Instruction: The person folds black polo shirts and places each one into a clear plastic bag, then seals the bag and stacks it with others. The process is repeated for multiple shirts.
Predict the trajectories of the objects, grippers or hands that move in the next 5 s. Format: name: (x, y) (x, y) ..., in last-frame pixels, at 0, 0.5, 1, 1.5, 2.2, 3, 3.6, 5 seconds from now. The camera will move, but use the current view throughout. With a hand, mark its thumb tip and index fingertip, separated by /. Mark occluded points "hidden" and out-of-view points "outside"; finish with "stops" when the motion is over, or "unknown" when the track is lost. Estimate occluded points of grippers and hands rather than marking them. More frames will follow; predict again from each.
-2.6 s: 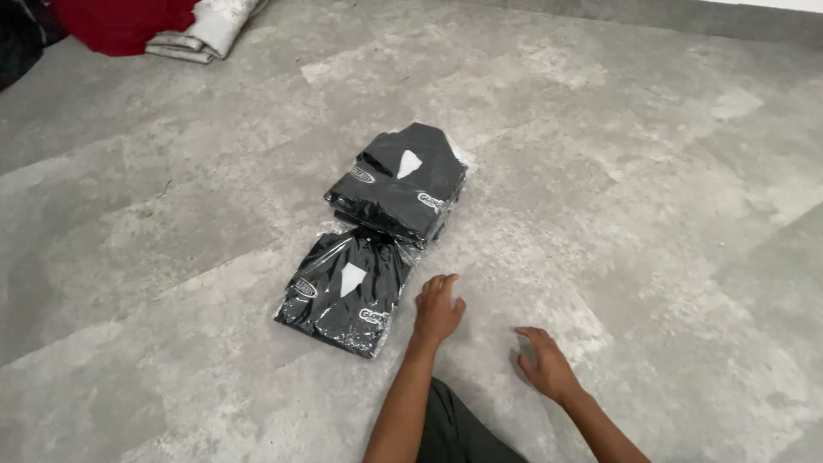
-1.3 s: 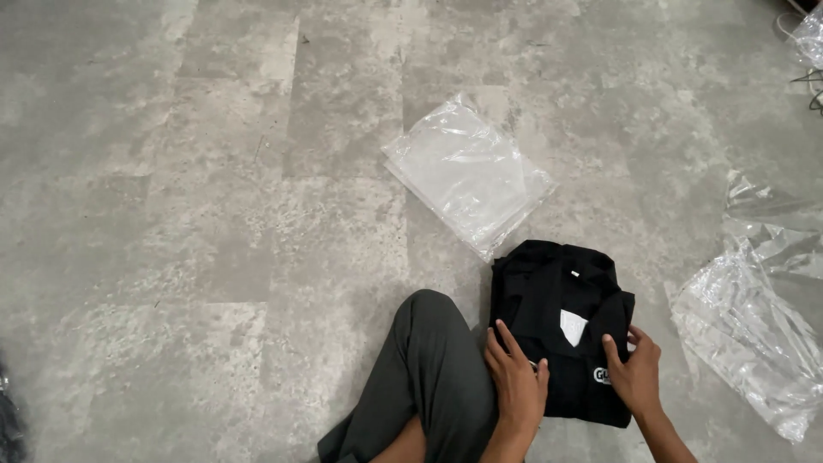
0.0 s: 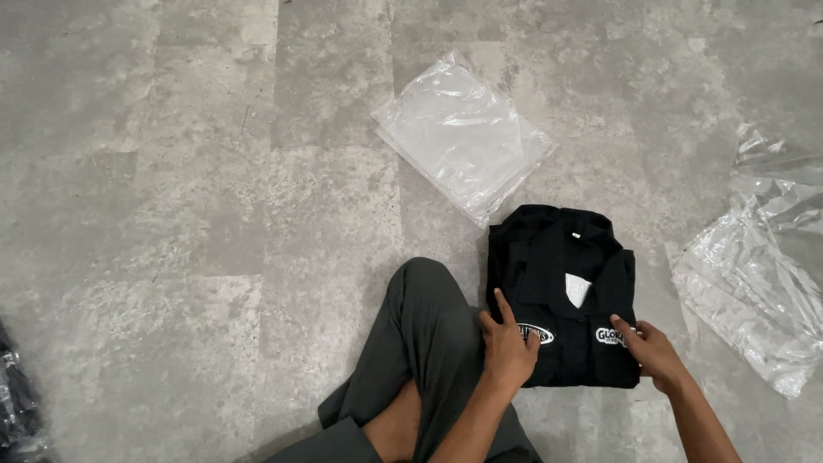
folded black shirt with white logos: (574, 302) (580, 307) (584, 307) (582, 306) (453, 235) (219, 296) stops
left hand: (534, 331)/(494, 291) (537, 317)/(497, 297) (543, 304)/(513, 298) (538, 315)/(502, 276) (390, 263)/(365, 226) (192, 328)/(146, 313) (192, 307)/(171, 294) (159, 284)/(156, 292)
right hand: (613, 314)/(618, 330) (623, 313)/(608, 316) (627, 310)/(614, 326) (626, 297)/(623, 284) (503, 219)/(504, 198) (248, 274)/(241, 235) (228, 274)/(230, 249) (199, 244)/(207, 237)

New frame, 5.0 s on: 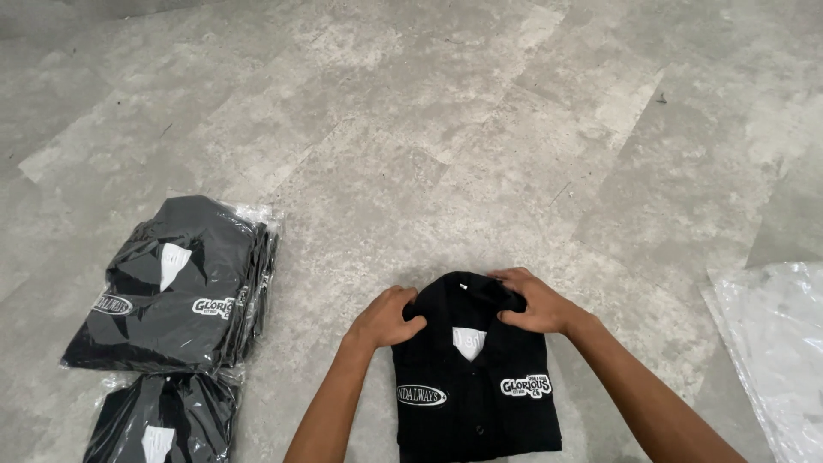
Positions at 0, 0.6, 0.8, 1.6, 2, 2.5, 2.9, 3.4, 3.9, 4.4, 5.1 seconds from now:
clear plastic bag: (777, 360) (777, 360) (777, 360) (777, 360) (777, 360) (777, 360) (816, 368) (813, 373) (821, 374) (662, 361) (515, 356)
left hand: (426, 318)/(413, 317) (407, 299)/(407, 299) (408, 306)/(405, 303) (400, 302)/(396, 288) (443, 332)/(421, 298) (524, 330)/(526, 295) (740, 430)/(752, 400) (742, 442)/(767, 413) outside/(748, 390) (631, 411)/(619, 384) (471, 436)/(461, 404)
right hand: (495, 313)/(495, 304) (490, 296)/(495, 277) (483, 296)/(490, 287) (498, 290)/(506, 279) (472, 327)/(496, 289) (573, 336)/(586, 299) (744, 390)/(760, 386) (800, 383)/(806, 371) (760, 379)/(765, 356) (714, 390)/(703, 375) (561, 454)/(608, 411)

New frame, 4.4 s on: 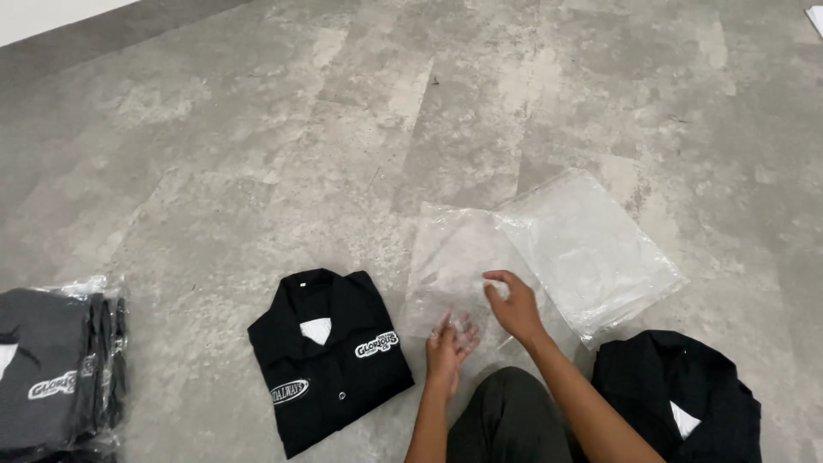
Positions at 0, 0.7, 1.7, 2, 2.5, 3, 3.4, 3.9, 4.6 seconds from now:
clear plastic bag: (471, 279) (371, 306) (266, 377) (265, 370) (338, 347) (295, 367) (271, 375) (273, 354) (286, 336)
left hand: (452, 325)/(448, 309) (329, 396)/(323, 376) outside/(237, 438) (234, 450)/(243, 411) (250, 436)/(250, 420) (240, 449)/(221, 432) (254, 431)/(237, 414) (215, 458)/outside (198, 436)/(190, 439)
right hand: (488, 285)/(484, 277) (400, 379)/(434, 332) (234, 404)/(192, 433) (318, 380)/(286, 407) (358, 387)/(356, 369) (305, 390)/(302, 370) (294, 317)/(295, 322) (331, 316)/(357, 311) (359, 328)/(390, 308)

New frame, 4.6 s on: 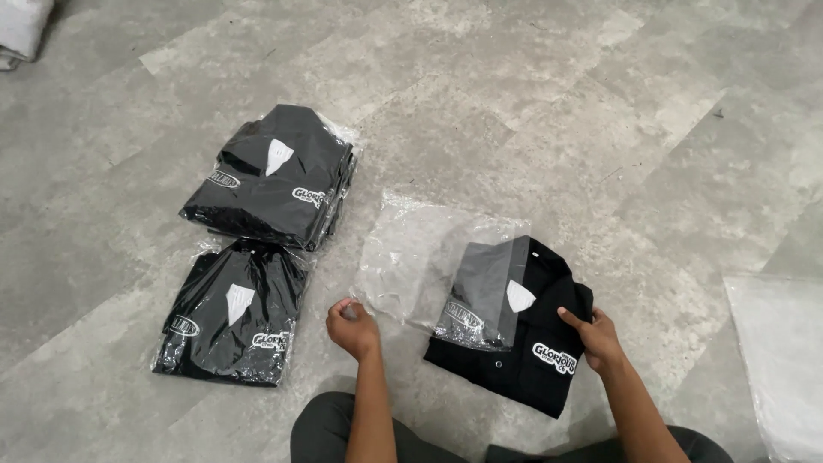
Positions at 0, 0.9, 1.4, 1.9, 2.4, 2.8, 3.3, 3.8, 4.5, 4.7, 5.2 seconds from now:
folded black shirt with white logos: (511, 322) (568, 323) (562, 328) (571, 340) (626, 239) (580, 320) (584, 308) (584, 329) (571, 362) (562, 361) (534, 347)
clear plastic bag: (440, 269) (416, 265) (406, 267) (412, 268) (414, 272) (415, 271) (414, 271) (433, 261) (428, 256) stops
left hand: (355, 305)/(350, 303) (443, 321)/(444, 308) (445, 320)/(438, 293) (445, 321)/(440, 297) (443, 325)/(438, 300) (444, 325)/(440, 300) (445, 325)/(441, 300) (443, 320)/(447, 292) (453, 325)/(449, 320) (430, 336)/(447, 326) (448, 310)/(447, 304)
right hand: (553, 306)/(577, 306) (574, 380)/(568, 377) (575, 304)/(563, 255) (587, 319)/(583, 296) (646, 282)/(639, 263) (586, 360)/(570, 327) (578, 338)/(587, 258) (569, 347)/(604, 317) (571, 382)/(578, 347) (572, 382)/(576, 346) (543, 370)/(564, 314)

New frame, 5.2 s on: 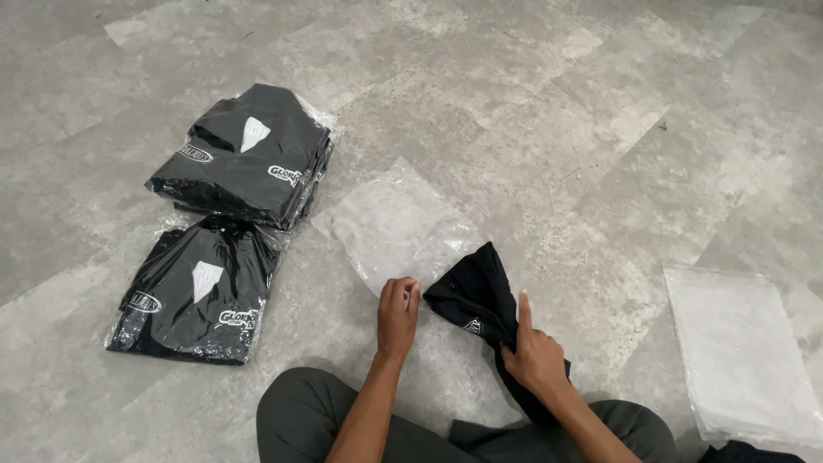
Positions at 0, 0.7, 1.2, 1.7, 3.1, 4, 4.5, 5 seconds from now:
folded black shirt with white logos: (498, 324) (487, 326) (483, 328) (486, 325) (457, 315) (435, 249) (430, 231) (431, 241)
clear plastic bag: (396, 235) (408, 234) (403, 238) (406, 237) (443, 254) (431, 243) (427, 232) (431, 239)
left hand: (418, 289)/(418, 283) (418, 297)/(421, 289) (437, 277)/(435, 274) (452, 252)/(449, 257) (425, 325)/(411, 308) (420, 324)/(408, 306) (422, 321)/(412, 301) (418, 312)/(399, 308)
right hand: (505, 348)/(525, 294) (498, 343)/(491, 298) (497, 346)/(486, 300) (494, 345)/(483, 301) (448, 352)/(480, 289) (436, 270)/(458, 253) (441, 245)/(459, 212) (434, 262)/(459, 233)

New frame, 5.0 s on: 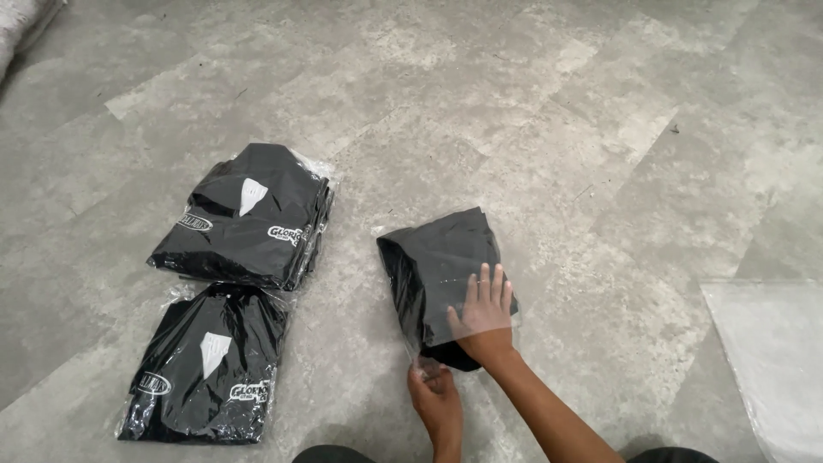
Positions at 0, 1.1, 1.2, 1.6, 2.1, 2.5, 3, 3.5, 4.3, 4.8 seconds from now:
left hand: (439, 363)/(418, 359) (426, 371)/(412, 360) (425, 369)/(413, 361) (415, 377)/(408, 368) (414, 373)/(407, 365) (422, 371)/(395, 364) (415, 370)/(403, 357) (417, 371)/(407, 359) (417, 375)/(388, 368) (439, 358)/(442, 339)
right hand: (450, 307)/(474, 274) (405, 318)/(429, 265) (412, 311)/(433, 267) (447, 333)/(453, 297) (427, 324)/(426, 290) (469, 341)/(477, 307) (460, 324)/(487, 290) (440, 338)/(479, 293) (456, 373)/(478, 327) (501, 342)/(496, 336)

